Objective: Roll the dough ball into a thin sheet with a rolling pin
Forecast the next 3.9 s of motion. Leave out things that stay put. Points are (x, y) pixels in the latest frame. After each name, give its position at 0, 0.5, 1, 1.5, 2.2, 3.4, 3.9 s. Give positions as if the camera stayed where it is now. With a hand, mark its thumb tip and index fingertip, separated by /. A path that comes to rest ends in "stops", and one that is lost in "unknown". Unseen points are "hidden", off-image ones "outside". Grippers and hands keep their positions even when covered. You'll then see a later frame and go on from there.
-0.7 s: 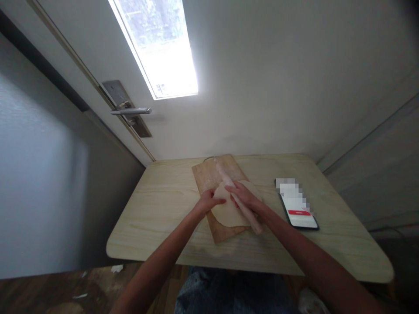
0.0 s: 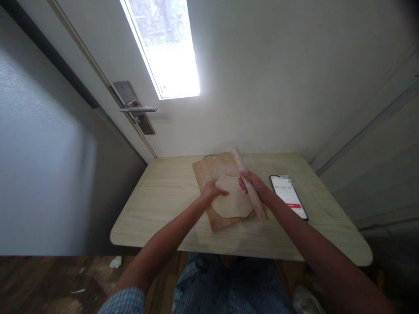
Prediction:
wooden rolling pin: (248, 182) (244, 177) (230, 186) (229, 187) (227, 179) stops
flat sheet of dough: (232, 196) (227, 193) (222, 195) stops
left hand: (229, 194)/(227, 186) (222, 192)/(218, 184) (205, 174)/(202, 171) (220, 184)/(217, 178) (219, 164)/(217, 166) (222, 167)/(218, 168) (221, 160)/(218, 164)
right hand: (240, 173)/(243, 182) (237, 180)/(240, 178) (228, 192)/(227, 185) (229, 182)/(229, 175) (225, 163)/(226, 156) (226, 166)/(228, 157) (224, 160)/(226, 156)

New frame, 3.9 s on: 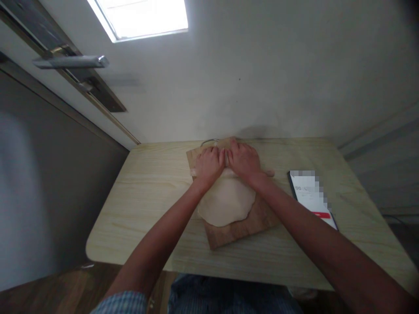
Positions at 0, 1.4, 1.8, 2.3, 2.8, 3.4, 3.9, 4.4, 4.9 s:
wooden rolling pin: (232, 173) (231, 177) (228, 168) (226, 161) (230, 174) (227, 169) (225, 161) (228, 171) (230, 179)
left hand: (224, 151)/(219, 155) (217, 169)/(213, 162) (216, 149)/(213, 152) (215, 139)/(211, 146) (218, 169)/(213, 162) (217, 158)/(213, 151) (216, 143)/(211, 146) (218, 168)/(211, 157) (210, 176)/(208, 167)
right hand: (229, 151)/(230, 143) (231, 173)/(233, 162) (229, 154)/(229, 143) (227, 144)/(228, 141) (232, 171)/(231, 162) (230, 159)/(228, 151) (227, 147)/(227, 144) (229, 169)/(228, 161) (237, 173)/(234, 169)

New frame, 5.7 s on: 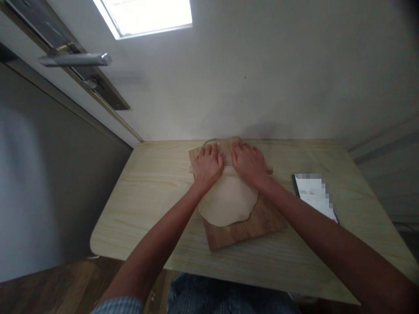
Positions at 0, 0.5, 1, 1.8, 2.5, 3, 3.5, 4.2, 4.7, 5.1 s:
wooden rolling pin: (231, 170) (229, 163) (230, 169) (231, 176) (230, 163) (229, 159) (231, 176) (230, 178) (228, 167) (226, 164)
left hand: (220, 155)/(217, 144) (219, 139)/(218, 144) (221, 152)/(216, 151) (221, 170)/(216, 159) (224, 144)/(217, 147) (224, 138)/(217, 143) (221, 171)/(213, 161) (216, 168)/(211, 156) (217, 148)/(213, 148) (216, 141)/(213, 144)
right hand: (234, 152)/(233, 146) (231, 140)/(233, 142) (232, 151)/(234, 154) (228, 173)/(231, 160) (229, 145)/(232, 146) (230, 140)/(232, 143) (232, 173)/(234, 162) (229, 175)/(231, 162) (227, 154)/(227, 149) (226, 147)/(226, 145)

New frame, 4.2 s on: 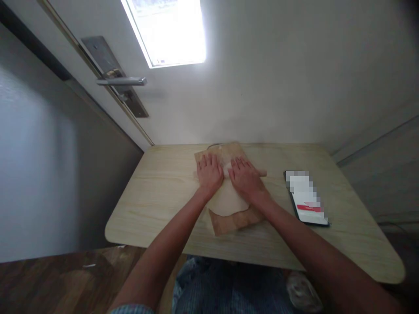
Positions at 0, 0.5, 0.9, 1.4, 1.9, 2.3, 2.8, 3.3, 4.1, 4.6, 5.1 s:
wooden rolling pin: (230, 174) (228, 166) (227, 163) (229, 168) (230, 181) (230, 177) (226, 172) (224, 169) (225, 168) (230, 181) (232, 185)
left hand: (218, 165)/(215, 156) (219, 149)/(216, 149) (219, 143)/(215, 147) (222, 157)/(216, 157) (224, 181)/(220, 174) (214, 174)/(210, 163) (212, 168)/(207, 156) (209, 157)/(208, 154) (214, 162)/(211, 162) (225, 183)/(220, 173) (224, 185)/(225, 185)
right hand: (230, 170)/(232, 161) (228, 154)/(227, 150) (227, 149)/(227, 148) (229, 161)/(229, 158) (235, 184)/(231, 174) (238, 172)/(235, 165) (228, 165)/(224, 154) (222, 157)/(219, 147) (224, 160)/(223, 155) (233, 180)/(231, 168) (229, 169)/(229, 161)

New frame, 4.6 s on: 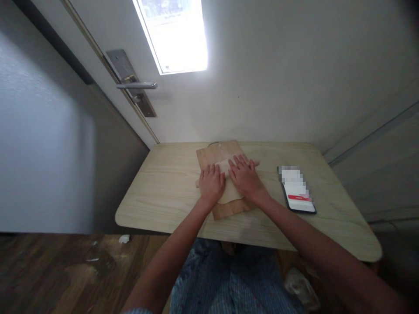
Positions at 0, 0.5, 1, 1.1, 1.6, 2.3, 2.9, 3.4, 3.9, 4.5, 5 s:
left hand: (223, 174)/(219, 166) (223, 175)/(224, 177) (217, 167)/(214, 159) (217, 167)/(214, 159) (216, 159)/(214, 155) (222, 171)/(217, 160) (215, 156)/(211, 150) (219, 161)/(214, 156) (220, 167)/(215, 157) (215, 155)/(212, 150) (221, 171)/(217, 162)
right hand: (231, 172)/(229, 162) (227, 162)/(227, 156) (225, 162)/(224, 154) (225, 162)/(223, 154) (219, 156)/(218, 149) (227, 167)/(225, 158) (218, 154)/(217, 146) (222, 159)/(221, 152) (225, 164)/(223, 155) (219, 151)/(218, 146) (226, 167)/(223, 158)

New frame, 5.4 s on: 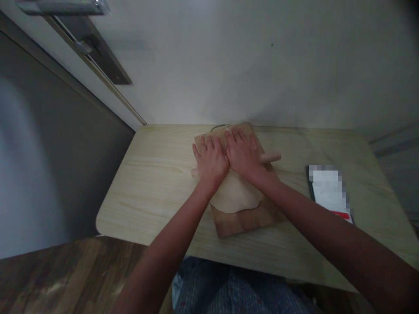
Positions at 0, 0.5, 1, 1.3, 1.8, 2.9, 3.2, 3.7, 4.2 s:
wooden rolling pin: (236, 165) (235, 163) (238, 176) (237, 168) (235, 159) (235, 159) (234, 157) (238, 175) (235, 156)
left hand: (225, 150)/(219, 140) (222, 144)/(217, 139) (228, 173)/(222, 158) (224, 158)/(220, 146) (221, 143)/(216, 137) (219, 143)/(216, 131) (219, 141)/(215, 136) (227, 175)/(221, 159) (219, 142)/(216, 131)
right hand: (226, 147)/(224, 132) (227, 141)/(226, 130) (236, 168)/(232, 151) (232, 155)/(228, 140) (229, 140)/(227, 130) (227, 140)/(223, 131) (228, 139)/(227, 137) (233, 172)/(228, 158) (227, 140)/(225, 138)

